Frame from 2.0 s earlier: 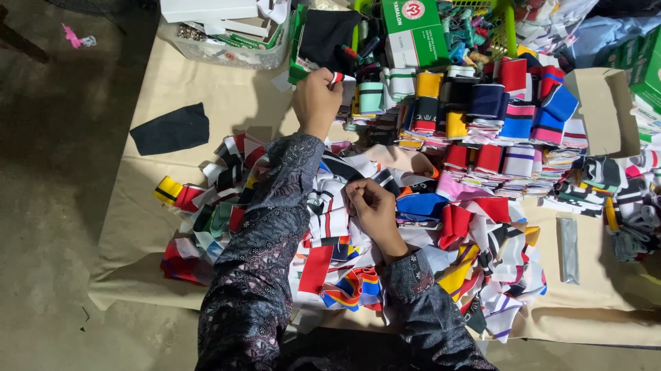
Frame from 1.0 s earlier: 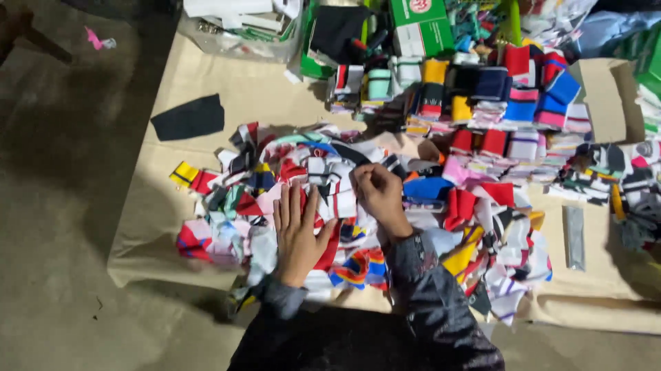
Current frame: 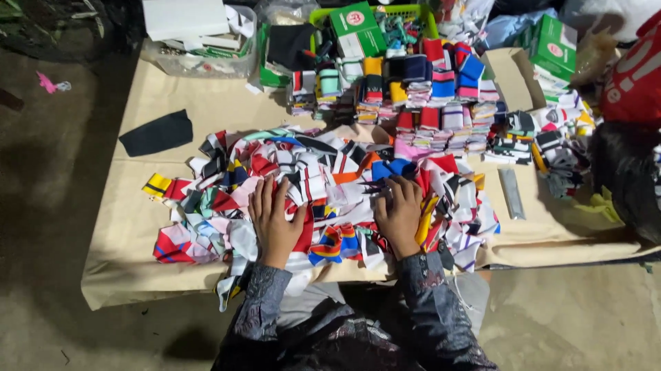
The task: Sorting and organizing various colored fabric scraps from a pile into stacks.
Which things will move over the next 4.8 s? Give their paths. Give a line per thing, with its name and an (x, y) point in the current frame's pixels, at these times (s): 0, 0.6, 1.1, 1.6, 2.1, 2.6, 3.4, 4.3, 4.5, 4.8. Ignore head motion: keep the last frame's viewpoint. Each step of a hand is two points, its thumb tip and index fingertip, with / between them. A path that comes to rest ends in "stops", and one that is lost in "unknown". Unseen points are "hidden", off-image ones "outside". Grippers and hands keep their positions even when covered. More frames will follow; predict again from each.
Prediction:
left hand: (306, 201)/(287, 180) (344, 230)/(332, 195) (342, 226)/(333, 196) (344, 224)/(334, 195) (343, 223)/(334, 194) (344, 221)/(332, 194) (343, 220)/(330, 196) stops

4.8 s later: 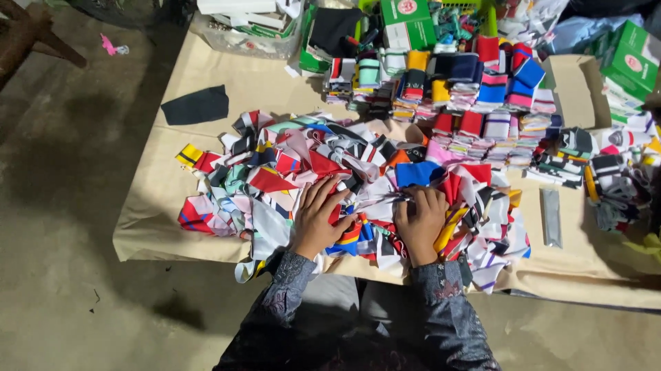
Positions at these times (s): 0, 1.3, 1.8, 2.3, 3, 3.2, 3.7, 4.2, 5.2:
pink fabric strip with white edge: (441, 154) (441, 154) (441, 154) (441, 154) (441, 154) (441, 154) (455, 171) (410, 169) (345, 170)
blue and white fabric strip: (418, 174) (418, 174) (418, 174) (418, 174) (418, 174) (418, 174) (431, 179) (376, 185) (382, 193)
left hand: (356, 215)/(350, 191) (351, 214)/(348, 194) (350, 215)/(349, 195) (352, 215)/(350, 195) (388, 195)/(384, 187) (449, 187)/(452, 176) (441, 183)/(440, 173) (361, 176)/(361, 175) (311, 179)/(314, 180)
right hand: (405, 201)/(406, 195) (404, 203)/(404, 195) (406, 205)/(404, 195) (427, 204)/(422, 200) (452, 225)/(457, 224) (451, 227)/(457, 224) (454, 226)/(459, 224) (455, 230)/(460, 225) (449, 227)/(455, 227)

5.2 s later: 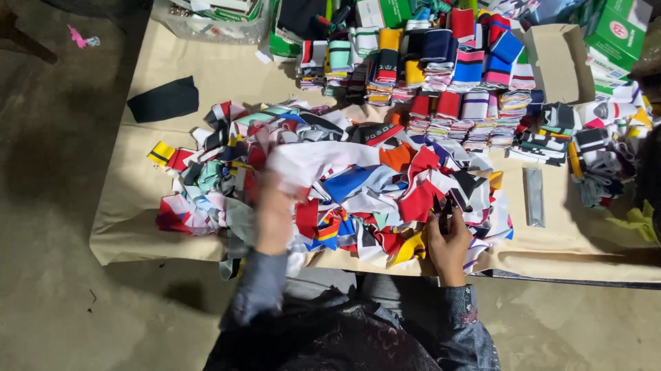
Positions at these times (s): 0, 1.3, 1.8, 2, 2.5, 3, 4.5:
pink fabric strip with white edge: (318, 160) (350, 189) (352, 203) (363, 211) (366, 206) (364, 209) (359, 223)
black thread snips: (444, 213) (391, 218) (371, 251) (407, 243) (395, 247) (419, 243) (394, 264)
left hand: (283, 172)/(287, 173) (361, 229)/(359, 232) (358, 199)/(363, 200) (372, 198)/(372, 205) (354, 217)/(360, 236) (372, 224)/(373, 233) (337, 200)/(345, 208)
right hand: (430, 212)/(436, 211) (374, 213)/(380, 228) (348, 248)/(359, 262) (385, 237)/(388, 247) (371, 235)/(369, 250) (393, 235)/(395, 230) (362, 259)/(373, 280)

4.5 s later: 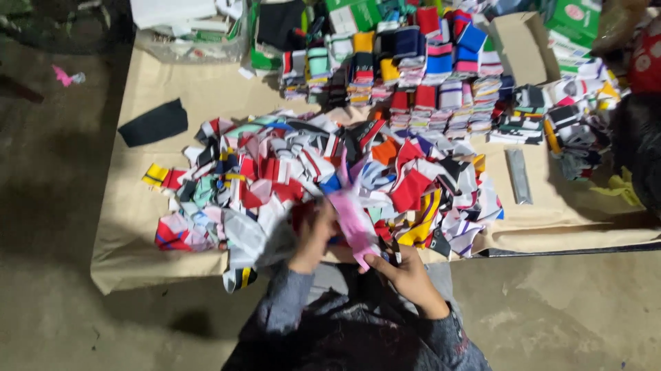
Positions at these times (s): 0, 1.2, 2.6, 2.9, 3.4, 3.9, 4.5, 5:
pink fabric strip with white edge: (353, 218) (356, 223) (358, 231) (354, 228) (359, 230) (351, 222) (294, 161) (308, 169)
black thread snips: (390, 253) (390, 254) (390, 251) (397, 242) (391, 243) (462, 240) (526, 253) (394, 234)
left hand: (330, 199)/(338, 208) (364, 235)/(371, 212) (361, 219)/(355, 208) (369, 259)/(370, 249) (367, 234)/(372, 234) (371, 253)/(363, 250) (262, 134)/(247, 109) (348, 161)/(362, 147)
right hand: (360, 252)/(372, 271) (367, 268)/(374, 265) (361, 249)/(378, 265) (373, 245)/(382, 259) (373, 250)/(379, 271) (444, 235)/(439, 232) (512, 244)/(506, 238) (401, 236)/(392, 236)

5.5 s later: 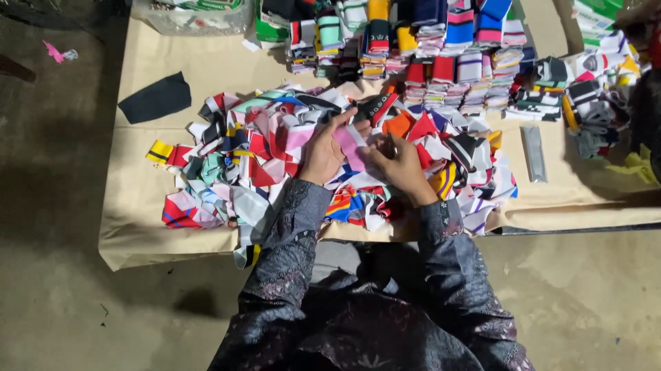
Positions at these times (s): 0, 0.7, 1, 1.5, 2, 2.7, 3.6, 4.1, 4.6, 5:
pink fabric strip with white edge: (346, 146) (360, 131) (356, 142) (348, 153) (322, 151) (326, 148) (386, 199) (397, 201) (381, 215) (389, 204)
black thread snips: (388, 147) (427, 136) (429, 138) (415, 147) (421, 144) (428, 184) stops
left hand: (333, 118)/(354, 107) (339, 121)/(347, 101) (345, 128)/(354, 118) (368, 162)/(375, 139) (344, 145)/(347, 139) (342, 147)/(349, 138) (400, 221)/(392, 164) (379, 229)/(380, 219) (364, 215)/(374, 208) (368, 228)/(386, 233)
right hand: (361, 149)/(368, 145) (412, 137)/(406, 152) (416, 143)/(410, 148) (399, 140)/(395, 147) (400, 146)/(396, 140) (443, 172)/(455, 148) (417, 221)/(414, 230) (431, 220)/(420, 204) (404, 248)/(387, 235) (417, 222)/(408, 203)

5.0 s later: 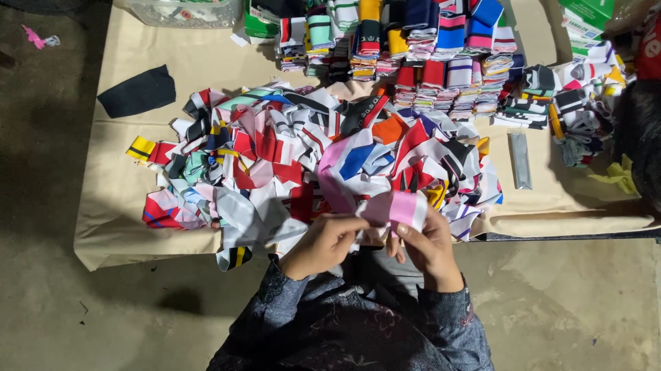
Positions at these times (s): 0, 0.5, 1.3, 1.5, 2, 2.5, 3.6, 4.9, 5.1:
pink fabric strip with white edge: (374, 209) (368, 209) (362, 219) (369, 223) (360, 216) (351, 214) (367, 215) (361, 214) (361, 211)
left hand: (351, 233)/(370, 239) (343, 221)/(349, 226) (368, 237)/(379, 224) (373, 239)/(386, 226) (359, 219)/(368, 200) (345, 209)/(350, 190) (362, 222)/(375, 203) (367, 221)/(373, 221) (371, 220)/(376, 219)
right hand: (401, 229)/(392, 209) (391, 255)/(379, 241) (372, 244)/(379, 220) (379, 257)/(376, 219) (360, 251)/(356, 245) (354, 258)/(356, 269) (360, 249)/(357, 257) (367, 249)/(372, 271) (368, 246)/(370, 267)

